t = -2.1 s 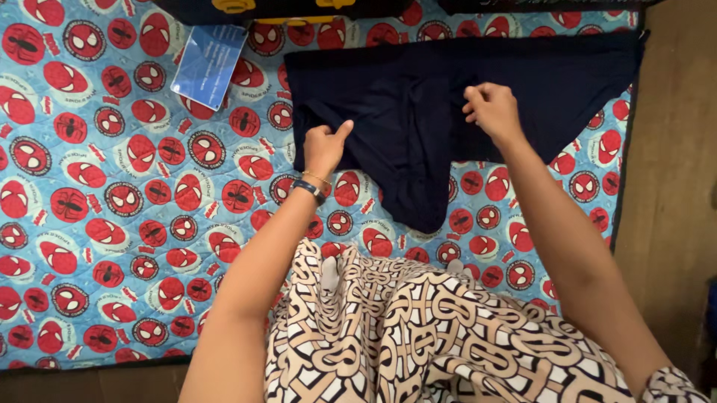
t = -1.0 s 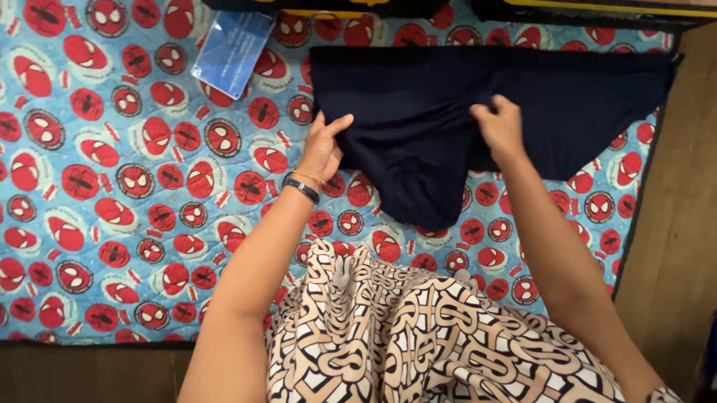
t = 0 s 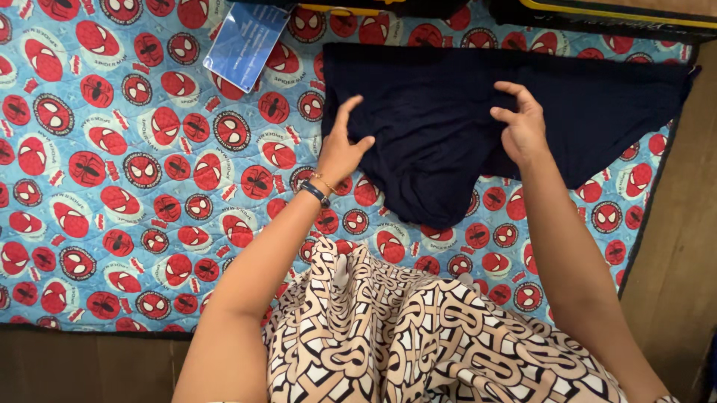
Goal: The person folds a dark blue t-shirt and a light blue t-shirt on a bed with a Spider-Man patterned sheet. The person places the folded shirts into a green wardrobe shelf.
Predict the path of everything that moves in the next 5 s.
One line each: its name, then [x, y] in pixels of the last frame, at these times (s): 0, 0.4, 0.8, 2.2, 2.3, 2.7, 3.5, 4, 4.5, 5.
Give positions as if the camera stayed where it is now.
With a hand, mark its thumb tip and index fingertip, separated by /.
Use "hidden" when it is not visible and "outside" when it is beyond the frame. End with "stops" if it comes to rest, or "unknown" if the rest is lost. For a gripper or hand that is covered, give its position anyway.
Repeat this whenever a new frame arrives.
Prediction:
dark blue t-shirt: [473, 112] [473, 108] [484, 115] [472, 119] [471, 120] [474, 117] [476, 120] [455, 118] [469, 117] [467, 122]
left hand: [369, 143]/[355, 101] [365, 118]/[370, 107] [361, 111]/[364, 88] [346, 98]/[349, 65] [337, 92]/[335, 51] [340, 90]/[344, 64] [338, 99]/[347, 53] [315, 97]/[316, 71] [337, 149]/[325, 150] [350, 122]/[339, 127]
right hand: [491, 117]/[497, 87] [475, 134]/[484, 119] [458, 193]/[456, 184] [497, 99]/[520, 69] [500, 98]/[510, 68] [505, 96]/[508, 61] [519, 104]/[533, 64] [468, 132]/[472, 116] [395, 214]/[405, 206] [393, 219]/[403, 208]

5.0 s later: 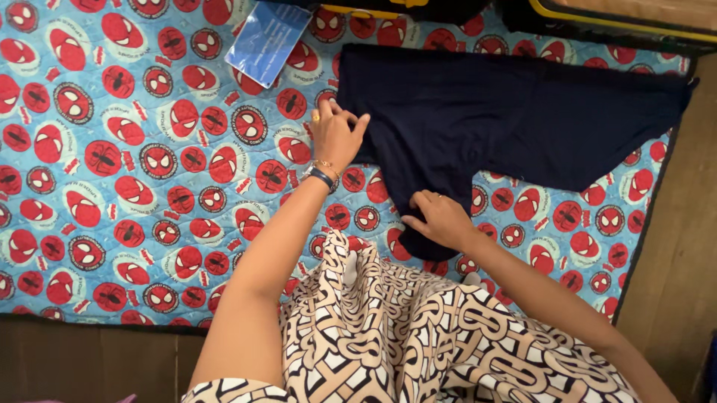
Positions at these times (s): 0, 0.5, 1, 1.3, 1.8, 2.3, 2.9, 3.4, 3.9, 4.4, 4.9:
dark blue t-shirt: [484, 123] [475, 132] [478, 126] [477, 124] [476, 126] [477, 121] [483, 116] [489, 106] [489, 109] [490, 114] [496, 110]
left hand: [367, 119]/[355, 124] [363, 119]/[349, 120] [364, 126]/[345, 89] [352, 127]/[344, 92] [344, 134]/[347, 94] [338, 138]/[344, 86] [336, 147]/[351, 130] [361, 145]/[360, 114] [337, 134]/[342, 108] [351, 142]/[356, 112] [343, 135]/[343, 134]
right hand: [406, 217]/[417, 206] [433, 239]/[448, 219] [448, 210]/[443, 211] [458, 216]/[456, 209] [450, 232]/[446, 212] [436, 238]/[437, 206] [503, 91]/[480, 95] [455, 138]/[483, 117] [473, 144]/[492, 120] [467, 117]/[477, 100] [436, 92]/[445, 80]

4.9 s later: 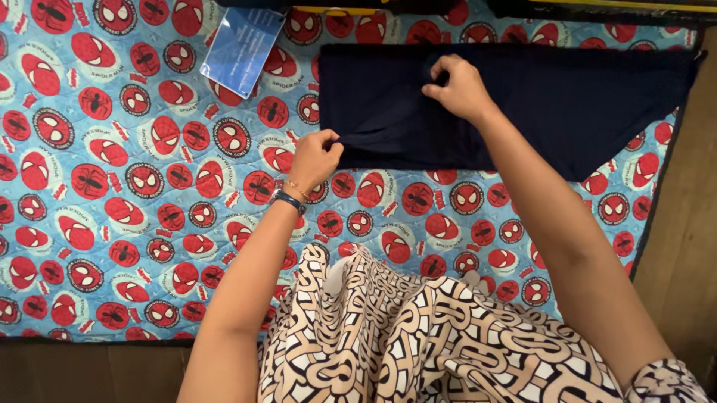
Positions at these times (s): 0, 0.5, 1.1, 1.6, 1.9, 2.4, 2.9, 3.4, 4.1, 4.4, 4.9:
dark blue t-shirt: [493, 105] [493, 101] [499, 100] [484, 114] [500, 105] [499, 104] [502, 104] [498, 106] [501, 106] [505, 106] [508, 108]
left hand: [338, 143]/[338, 142] [343, 152]/[337, 144] [350, 152]/[342, 138] [347, 141]/[338, 146] [358, 142]/[352, 133] [353, 140]/[375, 124] [350, 121]/[349, 114] [347, 122]/[350, 114] [345, 152]/[346, 121] [348, 154]/[347, 122] [378, 113]/[373, 86]
right hand: [429, 90]/[438, 77] [439, 80]/[441, 50] [422, 58]/[418, 48] [450, 80]/[461, 75] [435, 95]/[445, 90] [435, 74]/[443, 64] [446, 55]/[458, 46] [473, 98]/[465, 96] [490, 148]/[498, 134] [490, 159]/[498, 137] [480, 152]/[489, 124]

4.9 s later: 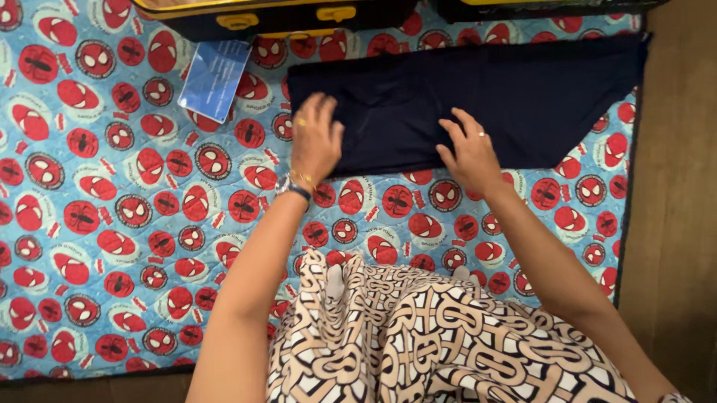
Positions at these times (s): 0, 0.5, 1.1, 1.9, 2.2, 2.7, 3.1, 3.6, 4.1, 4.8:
dark blue t-shirt: [459, 103] [462, 106] [468, 110] [491, 100] [496, 88] [507, 84] [484, 91] [475, 98] [458, 113] [426, 100]
left hand: [339, 124]/[330, 99] [305, 82]/[296, 71] [305, 66]/[286, 46] [521, 105]/[540, 106] [535, 113]/[547, 103] [538, 113]/[563, 92] [540, 120]/[571, 69] [479, 83]/[493, 66] [473, 86]/[480, 59] [497, 61]/[503, 52]
right hand: [442, 149]/[446, 121] [463, 127]/[480, 125] [473, 123]/[487, 105] [558, 170]/[570, 151] [577, 158]/[585, 145] [600, 130]/[604, 116] [639, 101]/[659, 105] [615, 67]/[631, 68] [502, 103]/[515, 95] [557, 146]/[570, 123]

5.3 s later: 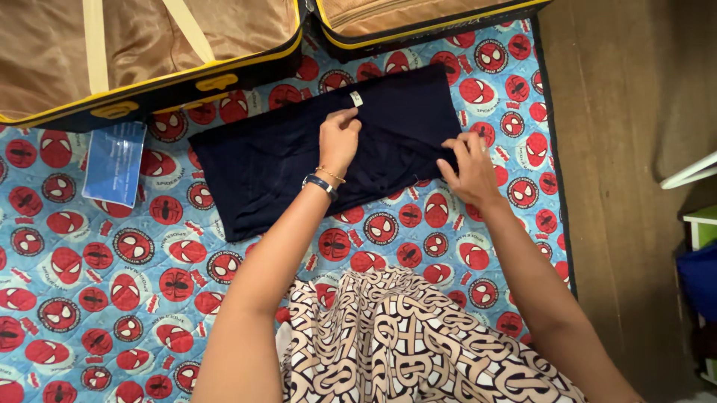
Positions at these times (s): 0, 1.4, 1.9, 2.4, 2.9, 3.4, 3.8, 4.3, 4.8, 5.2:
dark blue t-shirt: [319, 151] [284, 173] [269, 172] [267, 171] [263, 172] [254, 172] [246, 181] [251, 177] [249, 179] [253, 166]
left hand: [356, 121]/[356, 109] [214, 203]/[202, 194] [227, 205]/[213, 196] [230, 199]/[221, 192] [227, 202]/[224, 196] [216, 209]/[212, 200] [225, 218]/[211, 221] [225, 228]/[220, 225] [226, 226]/[223, 228] [250, 223]/[235, 211]
right hand: [442, 163]/[446, 147] [316, 148]/[321, 116] [271, 185]/[267, 140] [267, 187]/[263, 140] [257, 180]/[261, 138] [214, 198]/[209, 155] [222, 146]/[215, 128] [188, 153]/[179, 144] [205, 162]/[183, 172] [248, 126]/[224, 134]

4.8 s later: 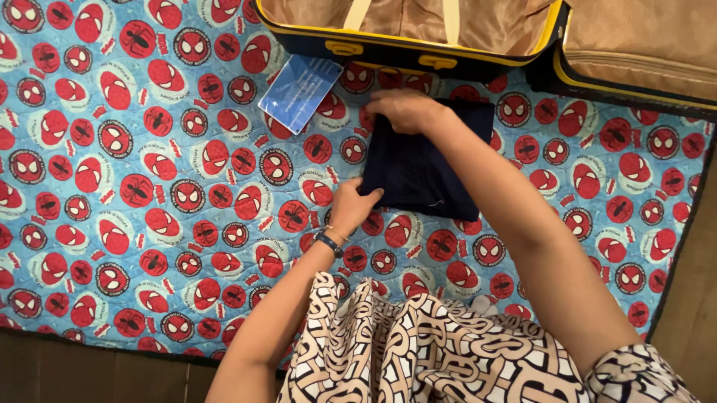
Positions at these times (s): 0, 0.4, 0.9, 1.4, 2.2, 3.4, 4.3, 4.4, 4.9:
dark blue t-shirt: [426, 159] [468, 162] [489, 162] [482, 167] [487, 169] [688, 294] outside outside outside
left hand: [381, 191]/[368, 187] [433, 213]/[428, 196] [497, 233]/[510, 223] [476, 223]/[506, 196] [465, 258]/[501, 251] [637, 307]/[670, 265] outside outside outside
right hand: [394, 120]/[368, 118] [481, 119]/[455, 115] [539, 133]/[519, 125] [521, 137]/[535, 136] [545, 192]/[508, 175] [687, 319]/[695, 283] outside outside outside

